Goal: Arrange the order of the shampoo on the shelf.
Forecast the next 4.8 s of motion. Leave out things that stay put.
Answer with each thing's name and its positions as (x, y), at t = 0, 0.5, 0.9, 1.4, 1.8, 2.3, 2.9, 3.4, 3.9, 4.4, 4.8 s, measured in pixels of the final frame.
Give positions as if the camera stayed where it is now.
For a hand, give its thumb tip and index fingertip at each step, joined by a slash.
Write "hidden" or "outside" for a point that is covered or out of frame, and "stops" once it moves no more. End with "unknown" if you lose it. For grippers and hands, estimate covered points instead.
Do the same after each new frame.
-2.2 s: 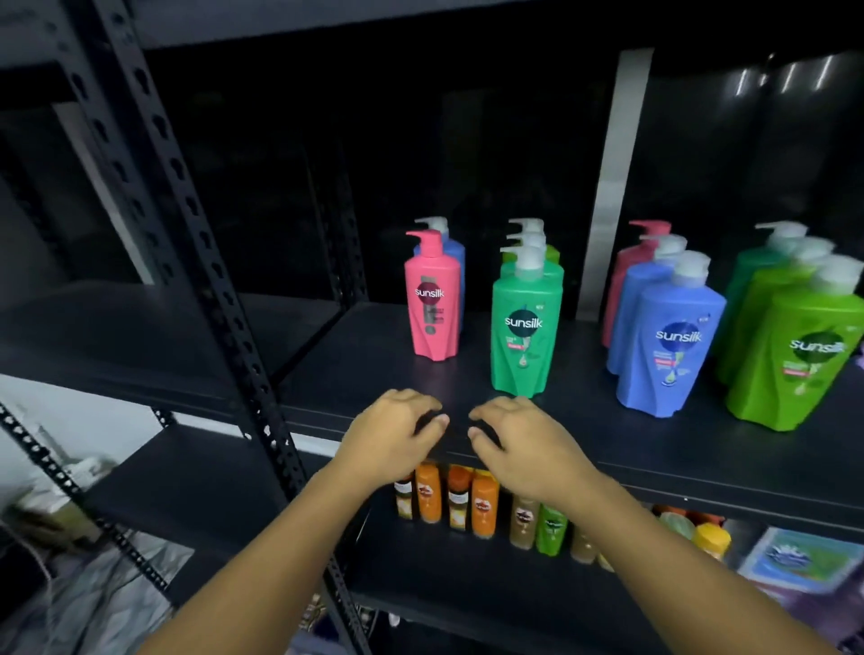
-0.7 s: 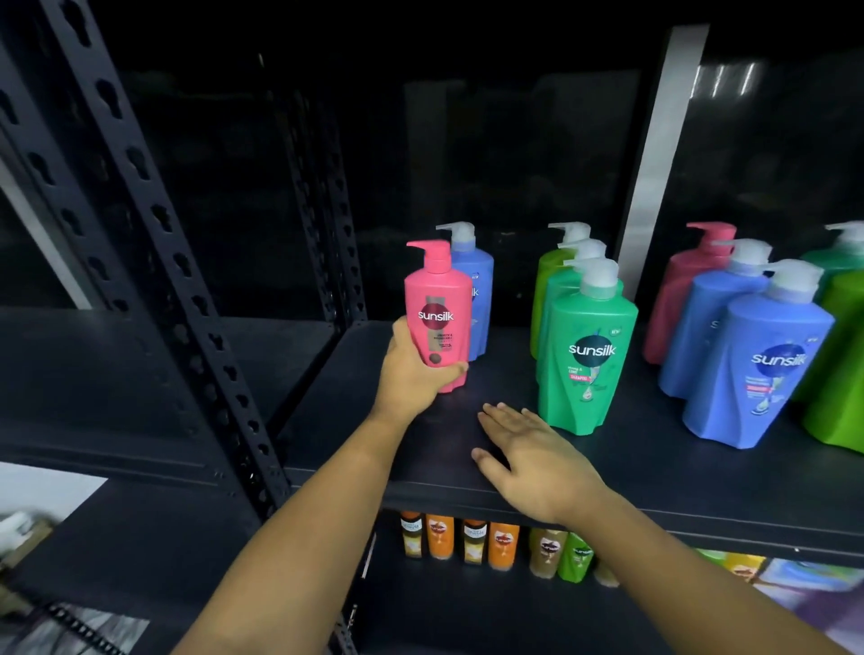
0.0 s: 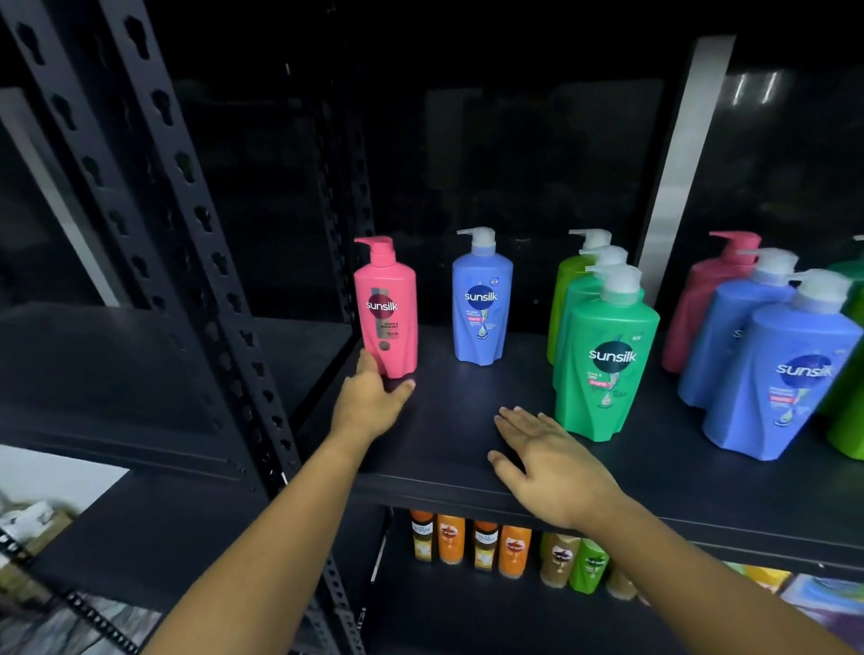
blue Sunsilk pump bottle: (783, 377) (783, 377) (783, 377) (783, 377) (785, 374) (785, 385) (706, 436) (504, 383) (486, 335) (484, 327) (484, 326)
left hand: (411, 384)/(381, 363) (484, 444)/(479, 411) (493, 453)/(486, 415) (651, 502)/(655, 465) (667, 491)/(671, 455) (667, 489)/(672, 453) (592, 482)/(603, 466) (435, 425)/(432, 392) (436, 419)/(428, 387) stops
right hand: (493, 451)/(496, 408) (508, 453)/(507, 425) (526, 463)/(517, 437) (702, 496)/(706, 465) (727, 430)/(804, 407) (726, 427)/(797, 399) (663, 499)/(709, 450) (482, 442)/(515, 392) (473, 389)/(498, 354) (478, 387)/(495, 357) (475, 384)/(490, 365)

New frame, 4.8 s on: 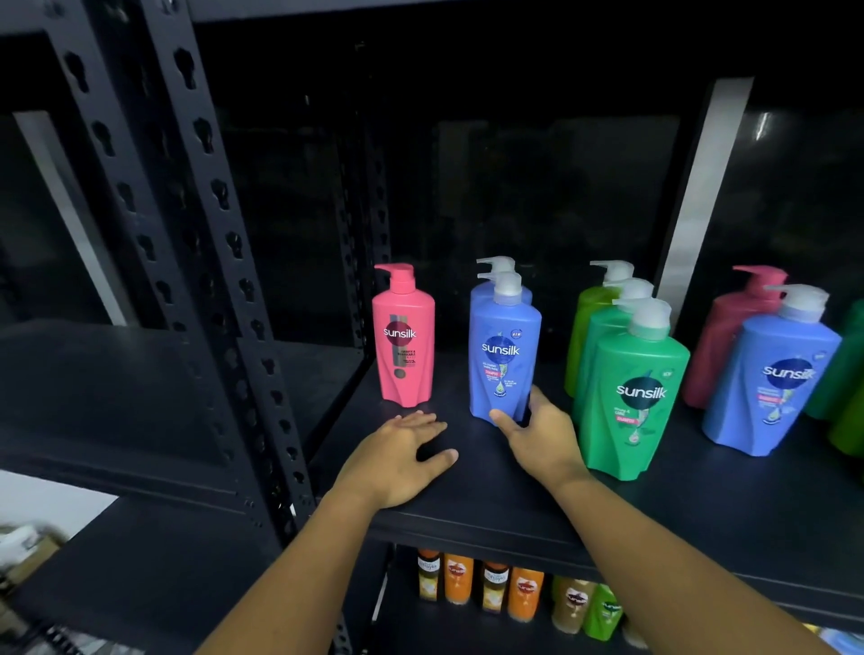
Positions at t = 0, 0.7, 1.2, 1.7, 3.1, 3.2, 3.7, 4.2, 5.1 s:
blue Sunsilk pump bottle: (504, 357) (502, 355) (502, 357) (501, 356) (500, 338) stops
blue Sunsilk pump bottle: (772, 380) (772, 380) (772, 380) (772, 380) (783, 377) (783, 380) (782, 393) (758, 476) (521, 397)
left hand: (453, 451)/(444, 417) (452, 449)/(444, 416) (453, 448)/(444, 415) (453, 449)/(445, 416) (588, 492)/(570, 443) (588, 491)/(570, 444) (585, 490)/(567, 445) (580, 489)/(565, 449) (471, 460)/(463, 428)
right hand: (494, 416)/(509, 397) (475, 357)/(543, 306) (474, 358)/(543, 311) (481, 418)/(516, 379) (722, 431)/(787, 411) (730, 432)/(783, 407) (721, 440)/(782, 422) (704, 543)/(755, 497) (501, 471)/(531, 421)

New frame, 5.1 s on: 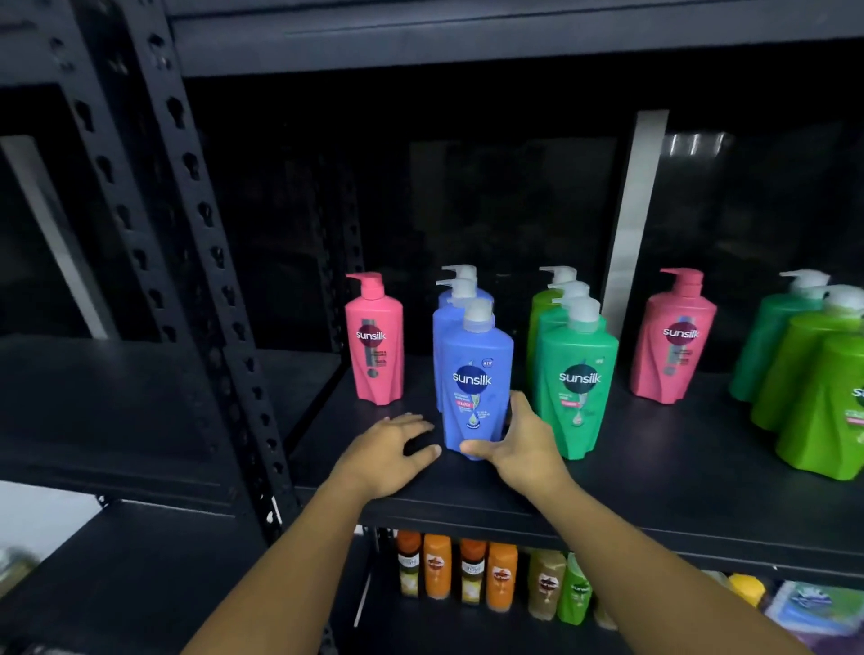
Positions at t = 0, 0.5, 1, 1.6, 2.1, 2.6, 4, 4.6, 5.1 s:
teal green Sunsilk pump bottle: (576, 389) (576, 389) (576, 389) (576, 389) (575, 387) (568, 388) (725, 435) (736, 404) (739, 399)
teal green Sunsilk pump bottle: (548, 324) (548, 324) (548, 324) (548, 324) (548, 324) (586, 327) (764, 394) (720, 340) (720, 340)
left hand: (437, 447)/(431, 420) (443, 441)/(432, 400) (437, 441)/(432, 408) (484, 483)/(485, 471) (592, 444)/(538, 374) (568, 442)/(544, 397) (727, 498)/(697, 432) (745, 458)/(710, 399) (739, 450)/(700, 400)
right hand: (462, 453)/(488, 409) (477, 443)/(484, 389) (468, 446)/(483, 396) (554, 501)/(537, 475) (623, 463)/(619, 435) (586, 393)/(587, 372) (759, 455)/(766, 426) (837, 441)/(858, 429) (824, 445)/outside

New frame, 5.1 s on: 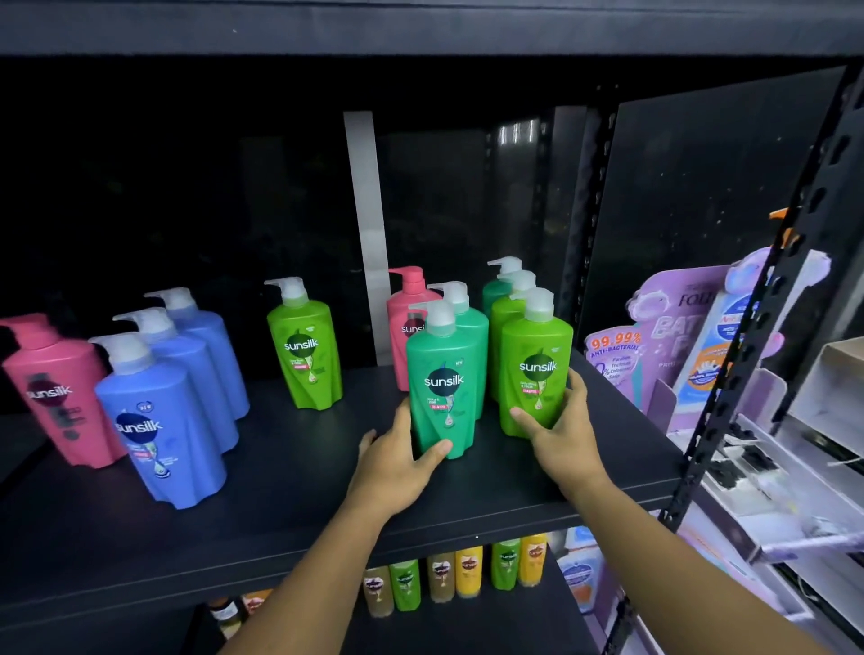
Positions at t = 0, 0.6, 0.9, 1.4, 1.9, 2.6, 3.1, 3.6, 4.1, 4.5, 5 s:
lime green Sunsilk pump bottle: (535, 371) (534, 406) (524, 415) (395, 437) (322, 397) (308, 377) (300, 376) (293, 366) stops
lime green Sunsilk pump bottle: (502, 321) (502, 321) (502, 321) (502, 321) (502, 321) (502, 321) (502, 321) (502, 321) (502, 321) (502, 321) (521, 346)
left hand: (443, 435)/(418, 393) (449, 439)/(421, 421) (439, 459)/(419, 421) (336, 489)/(333, 452) (296, 491)/(295, 447) (295, 490)/(294, 447) (294, 491)/(294, 448) (293, 490)/(293, 450) (340, 493)/(349, 456) (428, 467)/(405, 424) (427, 468)/(407, 426)
right hand: (513, 413)/(556, 372) (514, 455)/(546, 416) (509, 474)/(538, 428) (386, 504)/(413, 449) (311, 454)/(341, 414) (316, 440)/(326, 392) (309, 436)/(319, 398) (314, 431)/(339, 401) (394, 508)/(397, 470) (503, 460)/(516, 433) (497, 397)/(537, 370)

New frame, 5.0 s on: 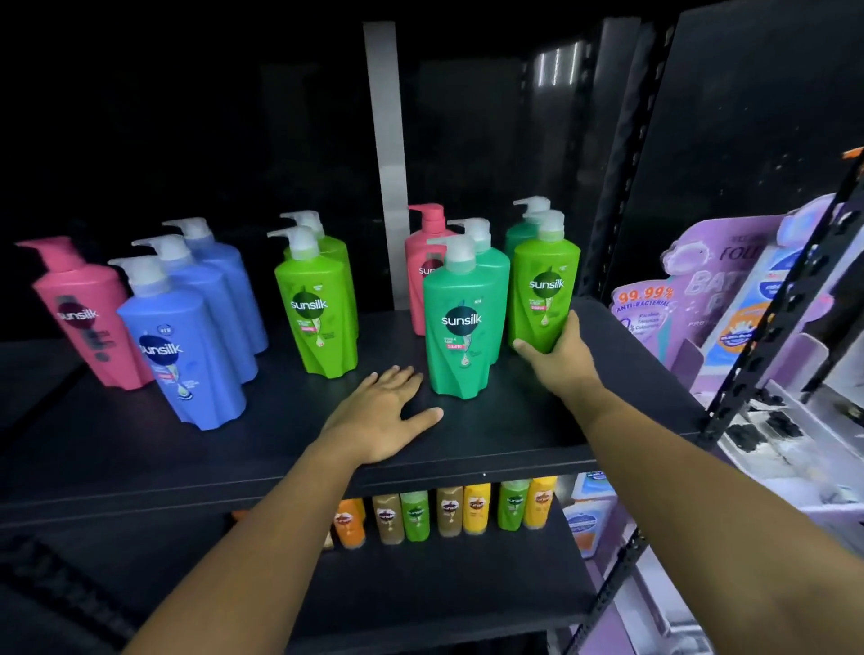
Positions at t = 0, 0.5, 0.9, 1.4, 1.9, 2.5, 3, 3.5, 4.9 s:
teal green Sunsilk pump bottle: (460, 328) (460, 328) (460, 328) (460, 328) (460, 328) (460, 328) (460, 328) (460, 328) (417, 315)
teal green Sunsilk pump bottle: (497, 277) (497, 277) (497, 277) (497, 277) (497, 277) (497, 277) (497, 277) (497, 277) (480, 305)
lime green Sunsilk pump bottle: (543, 290) (545, 291) (559, 321) (498, 375) (345, 353) (315, 339) stops
left hand: (439, 408)/(421, 368) (440, 406)/(422, 367) (440, 408)/(422, 367) (420, 406)/(416, 382) (302, 419)/(310, 392) (300, 412)/(298, 396) (293, 416)/(299, 412) (387, 437)/(397, 424) (431, 365)/(398, 310)
right hand: (515, 344)/(558, 319) (522, 340)/(559, 304) (531, 372)/(567, 343) (476, 436)/(510, 393) (337, 411)/(365, 367) (328, 399)/(329, 356) (322, 396)/(331, 359) (460, 442)/(461, 420) (465, 357)/(488, 317)

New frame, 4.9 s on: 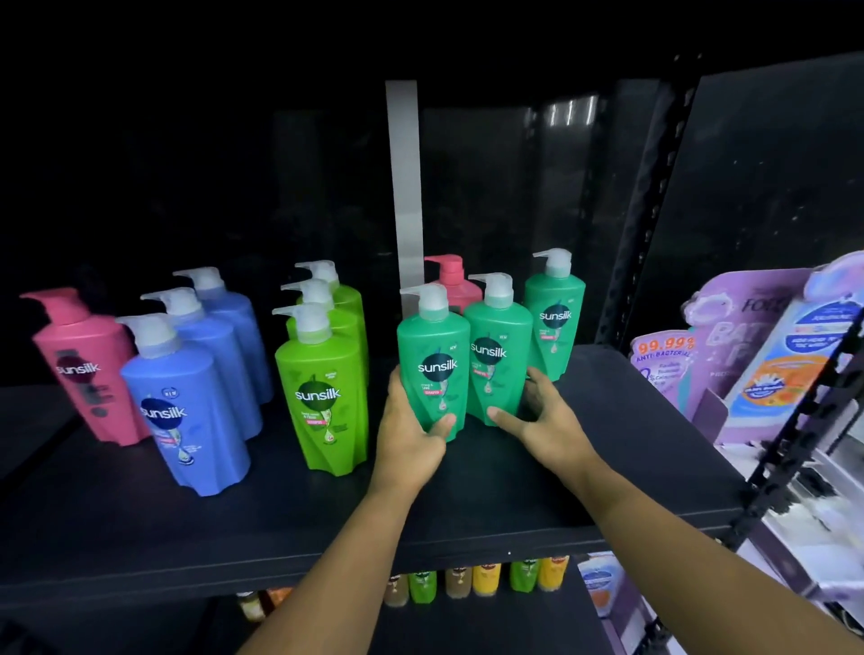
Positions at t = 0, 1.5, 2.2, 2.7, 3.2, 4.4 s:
teal green Sunsilk pump bottle: (435, 371) (431, 370) (431, 370) (432, 366) (442, 370) (596, 382)
teal green Sunsilk pump bottle: (498, 358) (581, 351) (589, 348) stops
left hand: (449, 425)/(415, 365) (534, 462)/(522, 418) (519, 452)/(511, 431) (459, 413)/(406, 383) (468, 418)/(426, 378) (545, 455)/(527, 416)
right hand: (486, 418)/(508, 373) (570, 399)/(580, 372) (562, 403)/(580, 367) (549, 412)/(569, 415) (523, 454)/(515, 427) (581, 439)/(612, 388)

